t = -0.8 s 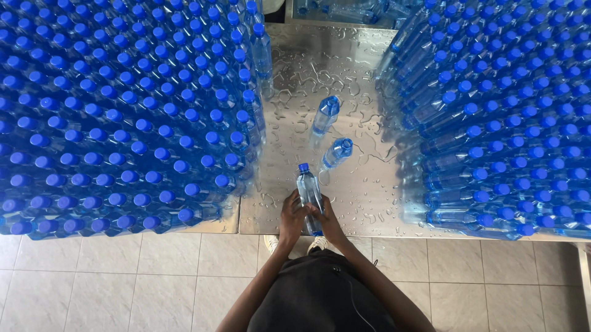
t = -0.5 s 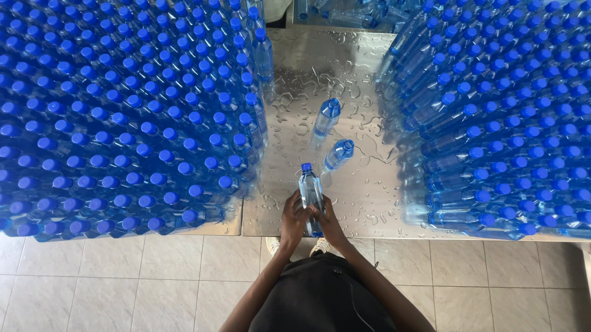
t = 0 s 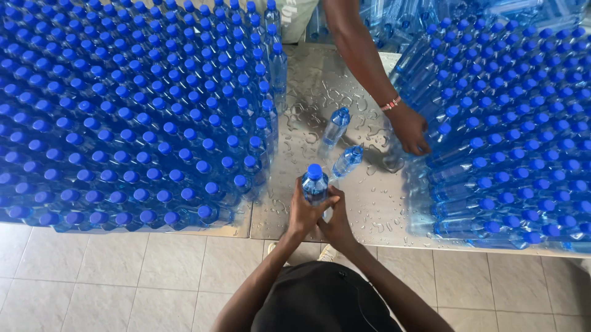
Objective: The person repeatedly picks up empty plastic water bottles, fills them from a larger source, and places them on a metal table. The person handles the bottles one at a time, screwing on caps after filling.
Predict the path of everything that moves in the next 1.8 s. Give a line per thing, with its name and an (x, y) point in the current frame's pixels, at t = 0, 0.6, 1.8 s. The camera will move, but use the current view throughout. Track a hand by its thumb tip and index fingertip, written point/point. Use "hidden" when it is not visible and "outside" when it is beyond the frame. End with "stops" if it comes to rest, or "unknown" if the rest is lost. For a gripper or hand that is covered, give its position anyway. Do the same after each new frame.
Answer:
clear blue plastic water bottle with blue cap: (316, 191) (317, 204) (354, 216)
left hand: (339, 203)/(310, 177) (332, 221)/(324, 192) (371, 215)/(372, 206)
right hand: (314, 213)/(327, 189) (339, 205)/(352, 200) (394, 201)/(405, 228)

